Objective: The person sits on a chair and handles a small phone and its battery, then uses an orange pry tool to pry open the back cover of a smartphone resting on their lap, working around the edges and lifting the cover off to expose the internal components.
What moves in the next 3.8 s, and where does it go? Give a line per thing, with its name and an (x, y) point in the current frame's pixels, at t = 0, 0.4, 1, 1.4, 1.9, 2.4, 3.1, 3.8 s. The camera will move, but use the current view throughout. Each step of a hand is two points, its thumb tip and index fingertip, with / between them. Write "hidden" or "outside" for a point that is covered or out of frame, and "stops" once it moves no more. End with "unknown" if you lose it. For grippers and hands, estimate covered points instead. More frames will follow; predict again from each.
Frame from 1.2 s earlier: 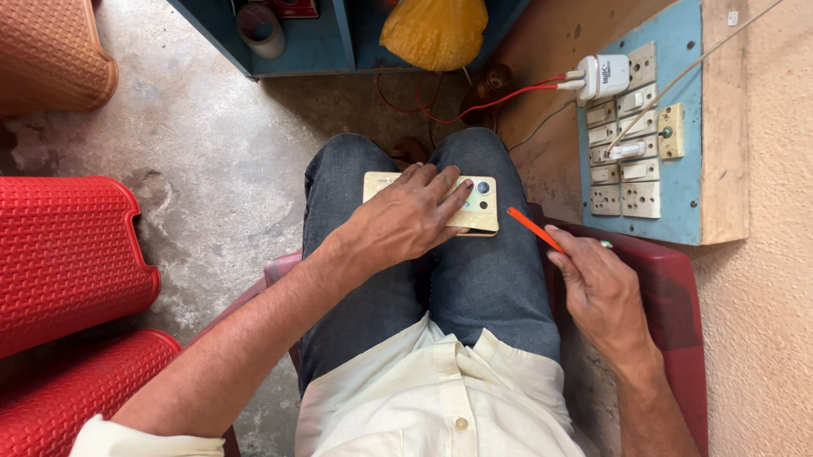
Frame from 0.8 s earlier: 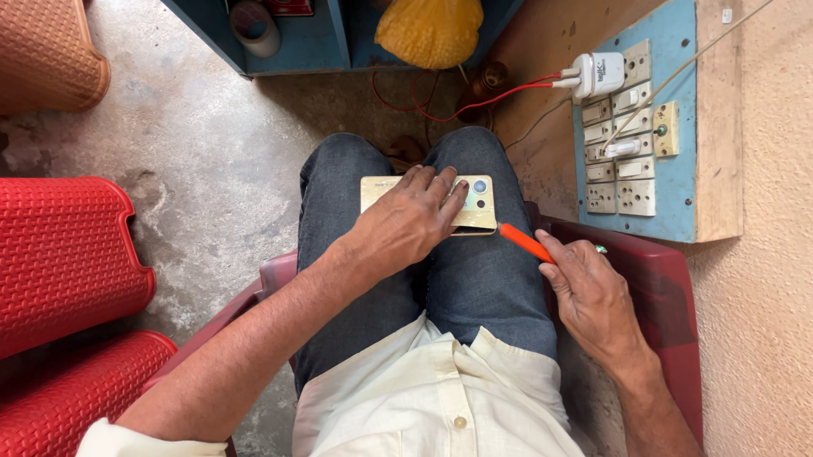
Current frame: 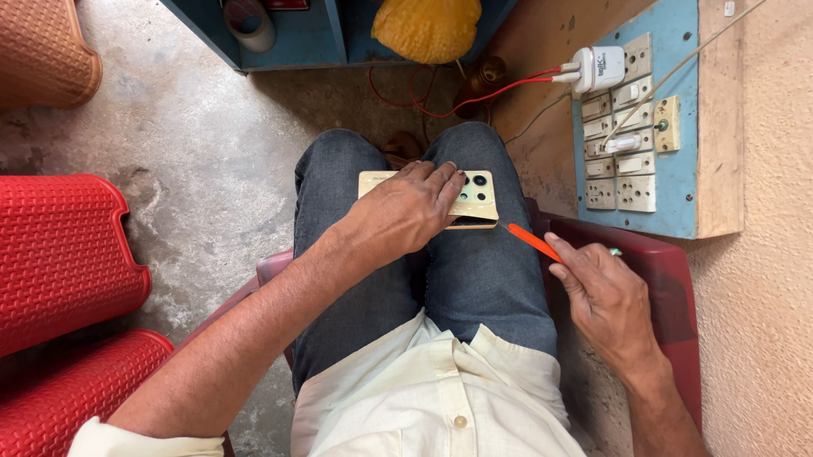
orange pry tool: (536, 242) (527, 223) (527, 225) (535, 229) (537, 202) (538, 185) (538, 189) (528, 186)
cream phone back cover: (429, 196) (429, 196) (428, 195) (430, 192) (434, 182) (436, 178) (437, 182) (445, 181)
smartphone body: (445, 217) (444, 218) (445, 217) (445, 215) (447, 203) (446, 201) (443, 210) (459, 207)
left hand: (452, 219)/(457, 170) (451, 216)/(458, 171) (450, 215)/(460, 171) (454, 210)/(459, 169) (460, 196)/(449, 184) (463, 193)/(448, 187) (454, 199)/(458, 172) (445, 194)/(462, 142)
right hand: (551, 269)/(549, 235) (547, 242)/(543, 215) (546, 243)/(543, 217) (554, 247)/(549, 220) (566, 216)/(560, 200) (562, 199)/(557, 178) (559, 201)/(557, 183) (495, 216)/(504, 204)

